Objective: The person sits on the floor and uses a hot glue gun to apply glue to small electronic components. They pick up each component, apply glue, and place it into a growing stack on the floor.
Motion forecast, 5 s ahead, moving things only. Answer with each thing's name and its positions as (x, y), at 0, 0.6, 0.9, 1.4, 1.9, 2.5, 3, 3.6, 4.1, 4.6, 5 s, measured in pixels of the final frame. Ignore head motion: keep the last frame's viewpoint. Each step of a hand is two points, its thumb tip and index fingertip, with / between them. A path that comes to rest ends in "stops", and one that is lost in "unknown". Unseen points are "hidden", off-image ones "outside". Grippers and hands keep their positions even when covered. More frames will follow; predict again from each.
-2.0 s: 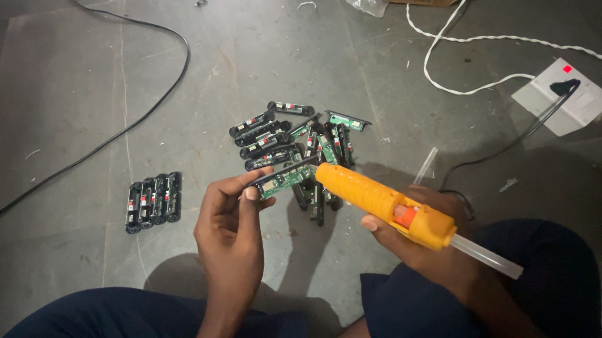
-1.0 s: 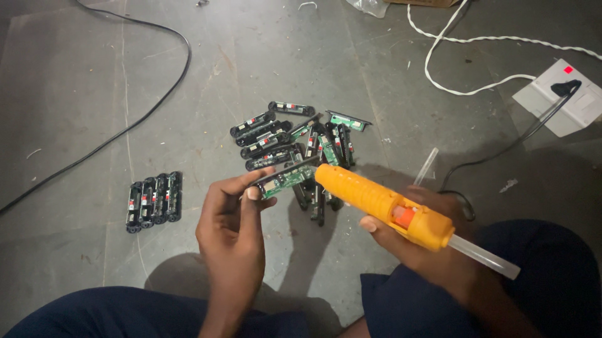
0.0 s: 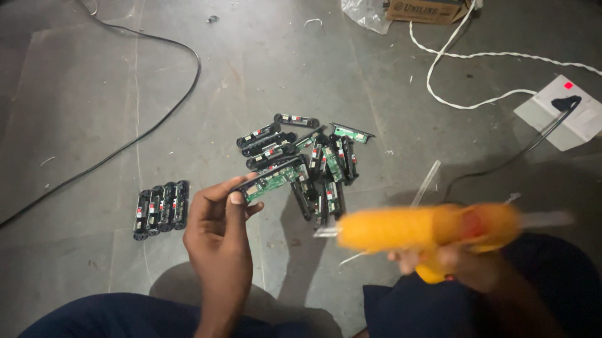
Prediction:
yellow hot glue gun: (433, 230) (489, 170) (379, 249) (500, 148) (541, 173) (377, 199) (362, 206) (364, 207) stops
green circuit board with black faceplate: (270, 180) (261, 174) (255, 174) (258, 175) (257, 182) (289, 207) (304, 214) (316, 203) stops
left hand: (236, 194)/(239, 183) (225, 190)/(231, 178) (218, 191)/(222, 178) (220, 189)/(221, 177) (218, 188)/(218, 181) (256, 194)/(257, 191) (275, 198)/(276, 194) (336, 248)/(287, 167) (336, 248)/(284, 169) (339, 251)/(285, 169) (341, 252)/(287, 168)
right hand: (440, 251)/(408, 242) (517, 201)/(454, 211) (393, 272)/(392, 235) (494, 154)/(463, 171) (488, 232)/(449, 225) (353, 221)/(359, 214) (338, 230)/(344, 220) (345, 230)/(340, 227) (341, 234)/(338, 228) (341, 235)/(341, 230) (342, 235)/(344, 229)

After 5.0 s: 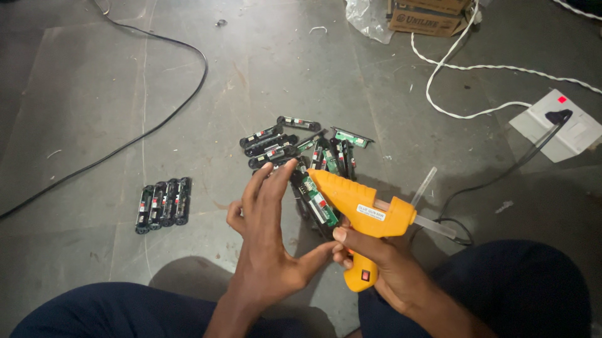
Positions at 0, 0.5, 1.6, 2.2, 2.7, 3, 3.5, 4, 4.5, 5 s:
yellow hot glue gun: (366, 209) (392, 188) (389, 227) (381, 224) (377, 228) (374, 229) (368, 233) stops
green circuit board with black faceplate: (314, 203) (300, 206) (273, 227) (269, 228) (270, 229) (272, 230) (270, 228) (272, 228) (273, 226) (275, 221)
left hand: (338, 252)/(289, 167) (312, 251)/(273, 170) (262, 255)/(275, 187) (266, 256)/(271, 189) (267, 256)/(273, 191) (268, 256)/(277, 192) (269, 253)/(276, 191) (269, 252)/(279, 192) (267, 255)/(276, 188) (265, 258)/(272, 183)
right hand: (340, 236)/(342, 230) (371, 208)/(370, 201) (373, 240)/(371, 235) (367, 241)/(370, 238) (360, 247)/(370, 243) (354, 247)/(369, 248) (349, 251)/(360, 242) stops

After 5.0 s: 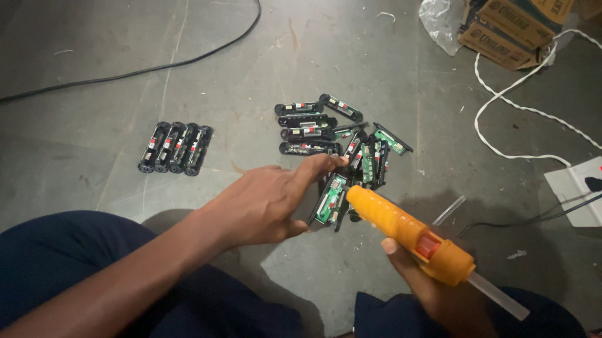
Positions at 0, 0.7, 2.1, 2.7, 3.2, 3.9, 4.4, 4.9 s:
yellow hot glue gun: (412, 235) (412, 236) (400, 241) (406, 241) (404, 239) (417, 246) (401, 240) (391, 241)
left hand: (306, 233)/(337, 158) (307, 235)/(338, 160) (310, 241)/(331, 167) (311, 239)/(329, 167) (305, 239)/(329, 166) (307, 227)/(323, 152) (312, 230)/(323, 148) (314, 230)/(329, 152)
right hand: (386, 248)/(395, 241) (386, 248)/(393, 239) (375, 253)/(385, 247) (379, 253)/(388, 244) (381, 252)/(390, 240) (414, 256)/(414, 248) (383, 255)/(386, 240) (372, 255)/(388, 252)

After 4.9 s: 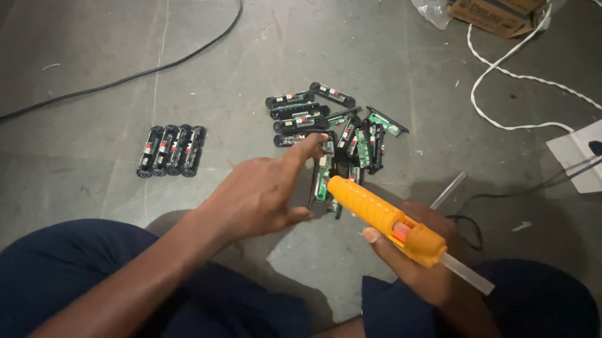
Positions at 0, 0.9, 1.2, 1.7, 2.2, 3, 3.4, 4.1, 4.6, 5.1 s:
yellow hot glue gun: (388, 221) (363, 234) (364, 235) (366, 238) (372, 238) (395, 226) (402, 226) (398, 240) (404, 227) (449, 200)
green circuit board with black faceplate: (320, 178) (324, 173) (327, 171) (328, 168) (328, 164) (332, 164) (333, 165) (333, 184) (328, 169) (325, 158)
left hand: (310, 216)/(317, 135) (306, 212)/(319, 134) (309, 212)/(322, 130) (311, 210)/(320, 124) (312, 208)/(314, 117) (316, 209)/(316, 115) (316, 211)/(315, 123) (311, 222)/(338, 142) (314, 214)/(316, 122) (312, 201)/(303, 110)
right hand: (370, 236)/(386, 232) (348, 245)/(386, 240) (350, 246)/(393, 247) (351, 249)/(393, 246) (353, 251)/(397, 250) (371, 244)/(387, 229) (378, 245)/(384, 229) (377, 257)/(404, 248) (378, 243)/(387, 229) (447, 217)/(442, 205)

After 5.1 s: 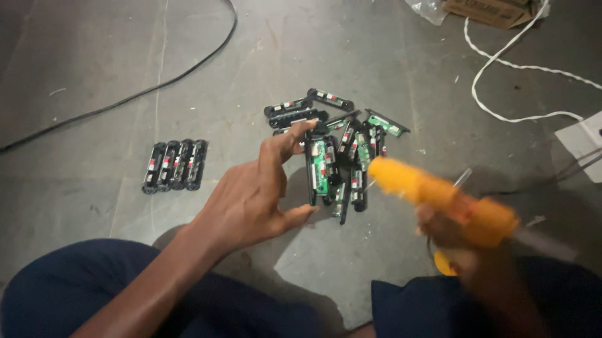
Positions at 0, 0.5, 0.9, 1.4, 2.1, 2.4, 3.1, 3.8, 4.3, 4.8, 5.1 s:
yellow hot glue gun: (447, 202) (448, 215) (421, 220) (416, 225) (429, 226) (421, 229) (411, 227) (408, 229) (396, 231) (389, 236) (390, 237)
green circuit board with black faceplate: (318, 169) (315, 170) (314, 170) (315, 177) (321, 174) (322, 176) (323, 180) (319, 174) (321, 178) stops
left hand: (309, 211)/(293, 124) (311, 213)/(291, 122) (312, 214)/(290, 125) (316, 218)/(290, 139) (319, 224)/(301, 126) (318, 225)/(299, 129) (311, 226)/(308, 133) (305, 220)/(300, 128) (308, 222)/(311, 135) stops
right hand: (446, 219)/(442, 208) (455, 216)/(429, 214) (404, 239)/(409, 239) (400, 244)/(404, 231) (409, 247)/(419, 236) (401, 251)/(405, 233) (390, 245)/(401, 231) (393, 252)/(396, 236) (382, 259)/(385, 241) (367, 255)/(379, 245) (365, 255)/(380, 244)

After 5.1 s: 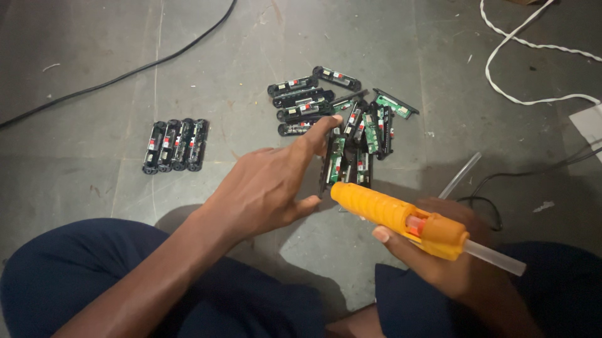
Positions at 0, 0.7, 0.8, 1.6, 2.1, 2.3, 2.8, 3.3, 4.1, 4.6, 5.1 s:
yellow hot glue gun: (402, 219) (407, 218) (408, 218) (415, 213) (514, 172) (445, 214) (429, 195) (415, 195) (411, 194) (415, 195) (418, 195)
green circuit board with black faceplate: (333, 160) (331, 158) (331, 158) (332, 154) (331, 147) (329, 147) (333, 161) (335, 169) stops
left hand: (316, 203)/(327, 111) (316, 202)/(325, 110) (316, 202)/(325, 109) (317, 197)/(322, 103) (312, 191)/(314, 96) (311, 192)/(313, 98) (316, 206)/(317, 117) (316, 208)/(327, 121) (315, 211)/(329, 122) (316, 210)/(326, 121) (317, 209)/(324, 121)
right hand: (376, 237)/(390, 226) (382, 236)/(397, 226) (383, 235)/(398, 225) (395, 235)/(404, 223) (433, 226)/(433, 211) (435, 235)/(430, 220) (406, 211)/(416, 197) (391, 211)/(405, 203) (387, 209)/(405, 204) (384, 206)/(406, 198) (389, 208)/(412, 207)

